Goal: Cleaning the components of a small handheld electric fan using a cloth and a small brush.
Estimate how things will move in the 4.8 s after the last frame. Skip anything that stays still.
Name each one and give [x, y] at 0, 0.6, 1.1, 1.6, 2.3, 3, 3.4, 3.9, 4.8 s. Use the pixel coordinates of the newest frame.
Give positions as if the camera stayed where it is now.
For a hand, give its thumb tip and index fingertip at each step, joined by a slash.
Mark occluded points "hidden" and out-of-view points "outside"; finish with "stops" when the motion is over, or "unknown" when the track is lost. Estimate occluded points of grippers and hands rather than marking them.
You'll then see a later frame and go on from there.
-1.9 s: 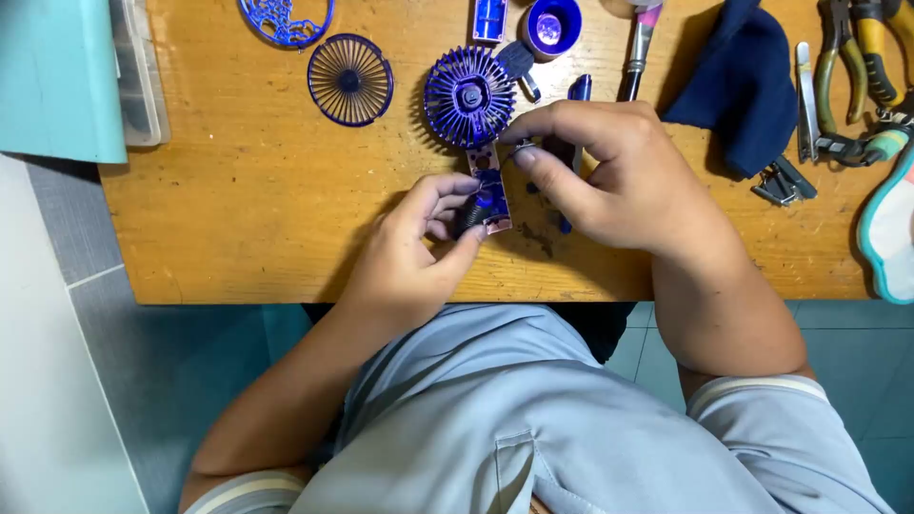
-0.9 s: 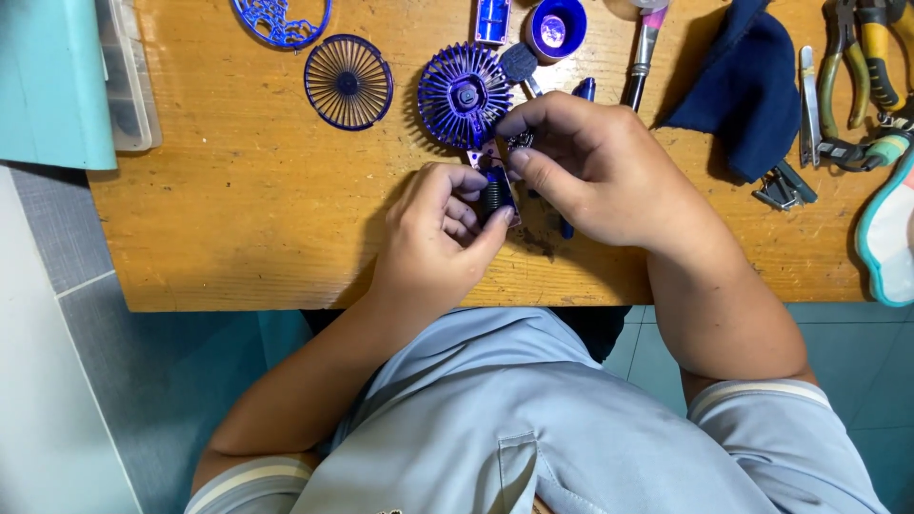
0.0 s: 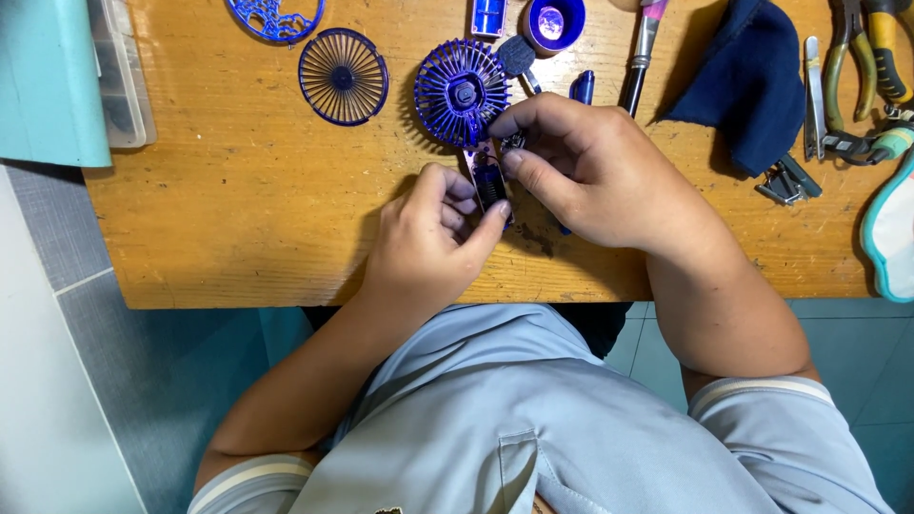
blue handheld fan body: [470, 121] [452, 115] [489, 39] outside [525, 1] outside outside outside [434, 18]
left hand: [503, 212]/[466, 205] [476, 207]/[445, 151] [507, 166]/[479, 94] [528, 112]/[523, 40] [515, 130]/[492, 57] [464, 52]/[465, 8] [478, 73]/[480, 13] [506, 104]/[523, 65] [514, 107]/[515, 46]
right hand: [510, 159]/[497, 135] [487, 193]/[482, 129] [532, 159]/[563, 84] [550, 129]/[603, 60] [521, 144]/[575, 79] outside [681, 17]/outside [508, 168]/[531, 54] [515, 142]/[522, 82]

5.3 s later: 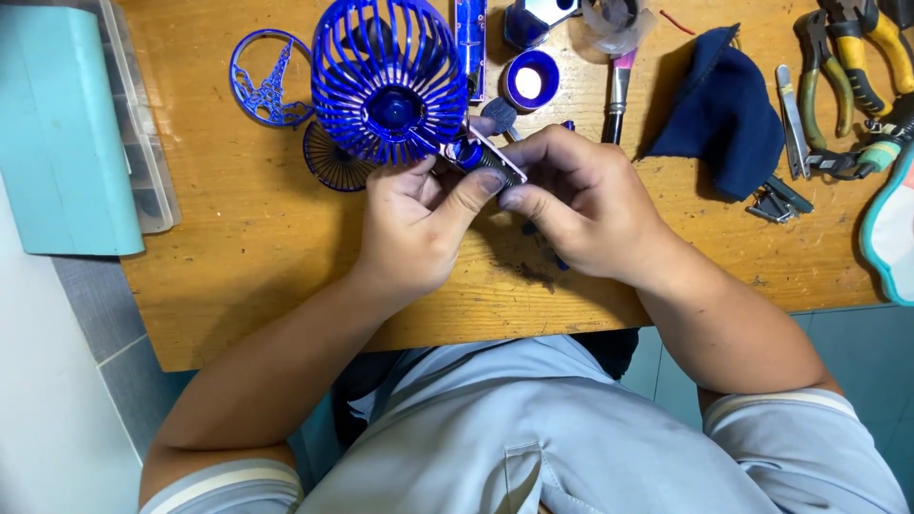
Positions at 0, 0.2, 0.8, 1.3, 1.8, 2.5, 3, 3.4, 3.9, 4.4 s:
blue handheld fan body: [416, 107] [412, 111] [395, 111] [395, 126] [393, 114] [389, 162] [397, 156] [394, 155] [506, 116] [520, 206]
left hand: [494, 174]/[488, 128] [495, 178]/[491, 129] [476, 166]/[484, 123] [482, 172]/[487, 136] [470, 162]/[479, 129] [453, 164]/[470, 115] [453, 155]/[469, 110] [460, 154]/[475, 106] [501, 224]/[528, 196] [511, 216]/[545, 145]
right hand: [502, 197]/[503, 173] [503, 195]/[504, 171] [498, 208]/[520, 148] [509, 199]/[521, 153] [501, 203]/[514, 148] [525, 163]/[542, 146] [529, 155]/[531, 154] [529, 159]/[533, 155] [664, 125]/[656, 77] [616, 110]/[608, 93]

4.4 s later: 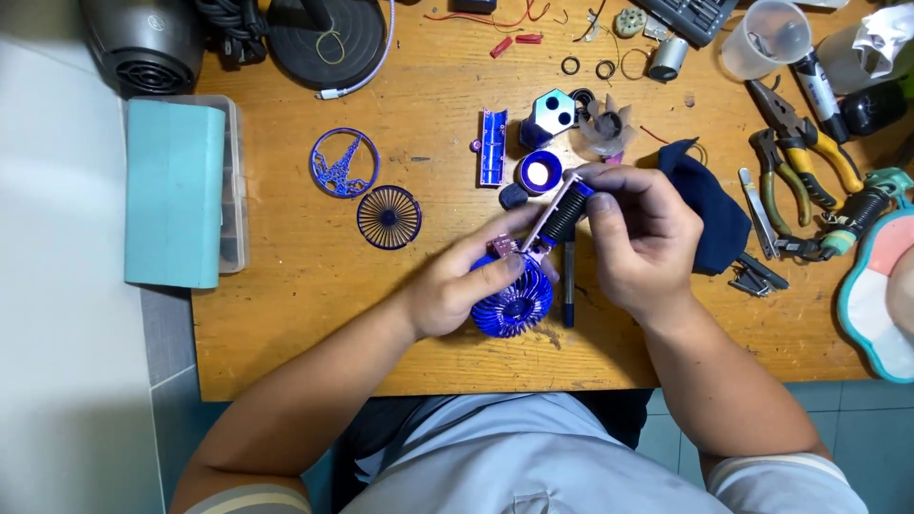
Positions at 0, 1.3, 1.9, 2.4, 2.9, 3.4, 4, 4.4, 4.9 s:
left hand: [521, 272]/[549, 220] [516, 285]/[539, 218] [518, 287]/[536, 219] [524, 287]/[533, 194] [524, 284]/[541, 193] [522, 276]/[537, 192] [519, 287]/[537, 203] [520, 285]/[535, 204] [516, 284]/[536, 195]
right hand: [603, 196]/[597, 184] [563, 243]/[556, 199] [563, 231]/[562, 213] [551, 242]/[549, 221] [572, 226]/[544, 199] [548, 240]/[544, 209] [579, 215]/[542, 205] [541, 248]/[542, 207] [581, 212]/[539, 211]

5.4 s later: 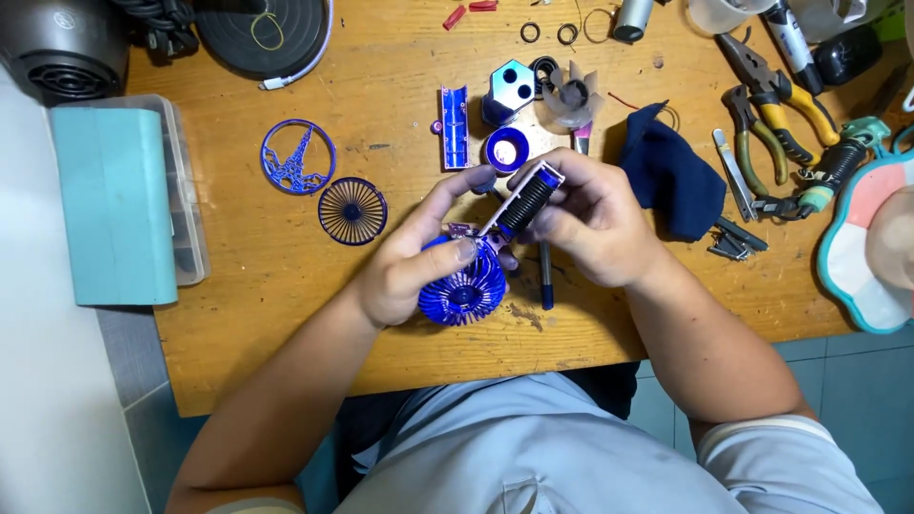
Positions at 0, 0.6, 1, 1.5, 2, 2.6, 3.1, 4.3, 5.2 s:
blue handheld fan body: [483, 253] [468, 223] [425, 175] [393, 209] [406, 173] [461, 166] [432, 168] [471, 181] [466, 208]
left hand: [470, 254]/[493, 172] [409, 199]/[459, 145] [492, 276]/[488, 203] [478, 233]/[481, 198] [464, 226]/[483, 211] [494, 226]/[495, 217] [478, 227]/[476, 181] [468, 252]/[469, 215] [480, 282]/[450, 266]
right hand: [532, 217]/[511, 186] [577, 170]/[532, 173] [551, 198]/[507, 180] [489, 227]/[469, 208] [528, 201]/[510, 179] [519, 215]/[525, 203] [503, 235]/[518, 231] [510, 214]/[523, 198] [518, 193]/[527, 165]

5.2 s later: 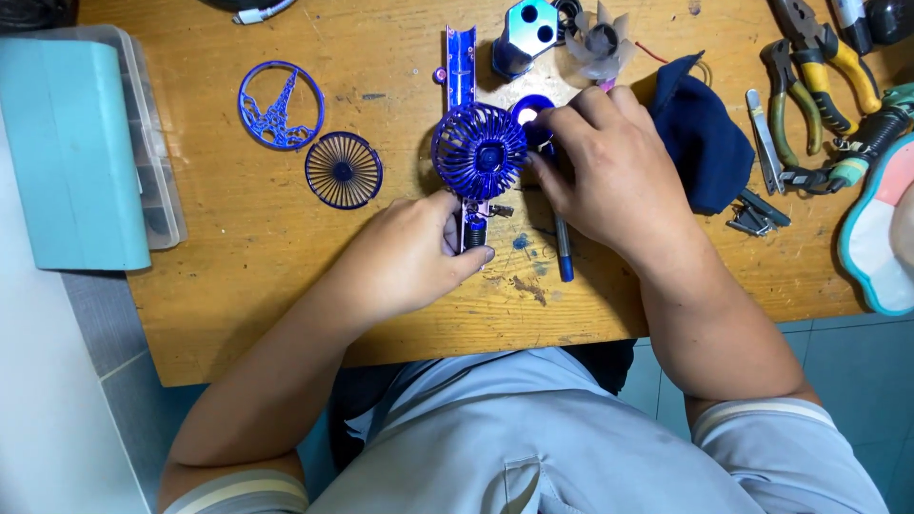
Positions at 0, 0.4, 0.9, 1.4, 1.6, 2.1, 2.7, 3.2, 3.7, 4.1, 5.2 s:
blue handheld fan body: [478, 171] [450, 209] stops
navy blue cloth: [704, 137] [704, 137] [704, 137] [683, 125] [685, 127] [668, 109] [476, 151] [511, 194] [508, 216] [506, 223] [494, 219]
small round purple button: [440, 76] [440, 76] [430, 86] [421, 95] hidden hidden hidden hidden hidden hidden hidden
left hand: [487, 253]/[454, 235] [475, 257]/[443, 237] [448, 97]/[455, 58] [430, 108]/[420, 90] [428, 104]/[419, 92] [514, 166]/[538, 128] [511, 214]/[533, 208] [458, 170]/[476, 74] [510, 206]/[510, 165] [510, 205]/[510, 182] [485, 209]/[493, 206]
right hand: [533, 156]/[544, 123] [532, 151]/[542, 113] [581, 127]/[595, 79] [639, 172]/[641, 157] [642, 161]/[651, 140] [779, 149]/[791, 142] [531, 213]/[543, 156] [529, 221]/[555, 204] [523, 211]/[537, 183] [524, 195]/[532, 193] [524, 201]/[543, 198]

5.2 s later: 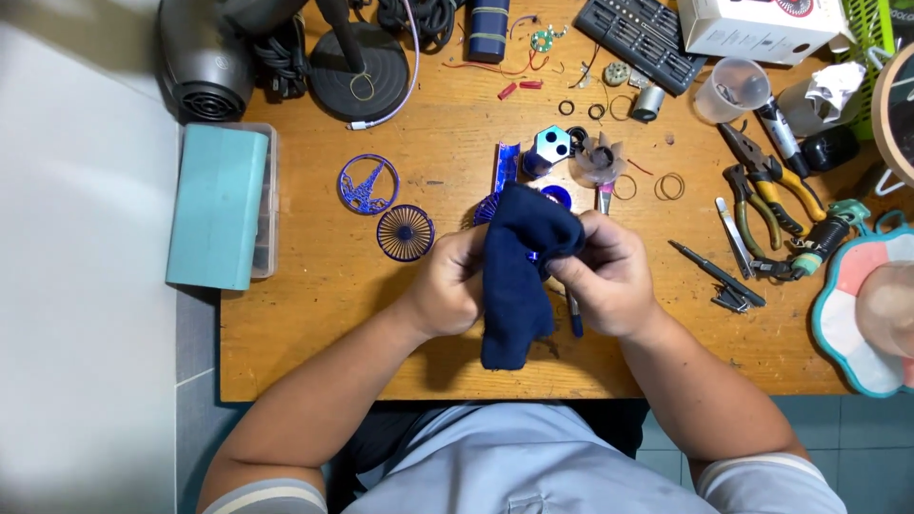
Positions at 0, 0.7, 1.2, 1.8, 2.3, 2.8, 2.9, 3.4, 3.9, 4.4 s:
navy blue cloth: [521, 266] [521, 260] [529, 266] [509, 253] [523, 227] [521, 229] [517, 230] [526, 234] [533, 236] [533, 242]
left hand: [513, 261]/[520, 258] [513, 256]/[505, 260] [522, 244]/[527, 252] [493, 238]/[514, 244] [519, 242]/[514, 263] [513, 233]/[507, 253] [511, 239]/[508, 253] [523, 242]/[525, 229] [524, 248]/[530, 231] [517, 248]/[525, 235]
right hand: [543, 257]/[557, 256] [530, 257]/[541, 250] [542, 243]/[546, 257] [548, 238]/[539, 233] [546, 232]/[543, 238] [563, 240]/[554, 238] [557, 247]/[541, 248] [535, 249]/[541, 234] [541, 249]/[553, 234] [537, 245]/[557, 264]

